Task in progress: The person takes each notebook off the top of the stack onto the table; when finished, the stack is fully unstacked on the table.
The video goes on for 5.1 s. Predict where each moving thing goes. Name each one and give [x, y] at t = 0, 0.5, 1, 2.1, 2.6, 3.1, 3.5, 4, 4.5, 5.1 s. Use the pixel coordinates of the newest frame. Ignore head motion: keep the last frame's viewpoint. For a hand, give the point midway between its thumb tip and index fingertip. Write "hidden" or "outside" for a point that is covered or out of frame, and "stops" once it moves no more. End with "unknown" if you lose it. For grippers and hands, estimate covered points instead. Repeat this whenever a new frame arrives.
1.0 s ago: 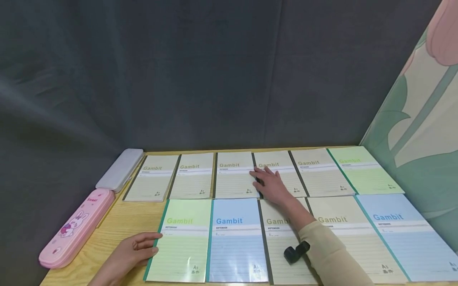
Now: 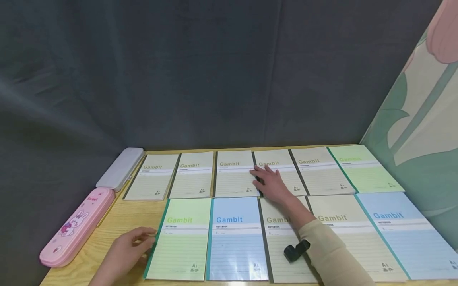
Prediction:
beige Gambit notebook: [235, 172] [235, 172] [235, 172] [235, 172] [235, 172] [235, 173] [234, 173] [223, 173] [205, 186] [190, 200]
left hand: [160, 237] [172, 219] [200, 200] [219, 182] [224, 184] [223, 183] [222, 183] [209, 180] [191, 194] [176, 212]

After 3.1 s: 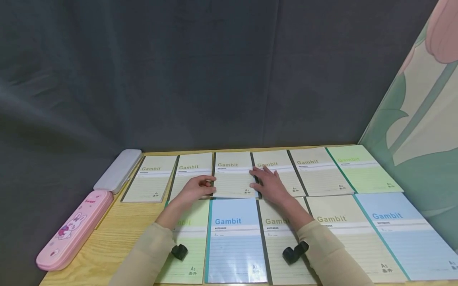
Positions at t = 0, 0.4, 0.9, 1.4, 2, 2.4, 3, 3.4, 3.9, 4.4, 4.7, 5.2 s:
beige Gambit notebook: [233, 174] [233, 174] [221, 174] [203, 187] [189, 201] [175, 215] [158, 229] [148, 235] [130, 241] stops
left hand: [222, 184] [220, 185] [208, 182] [190, 196] [175, 214] [158, 228] [140, 243] [130, 251] [112, 259] stops

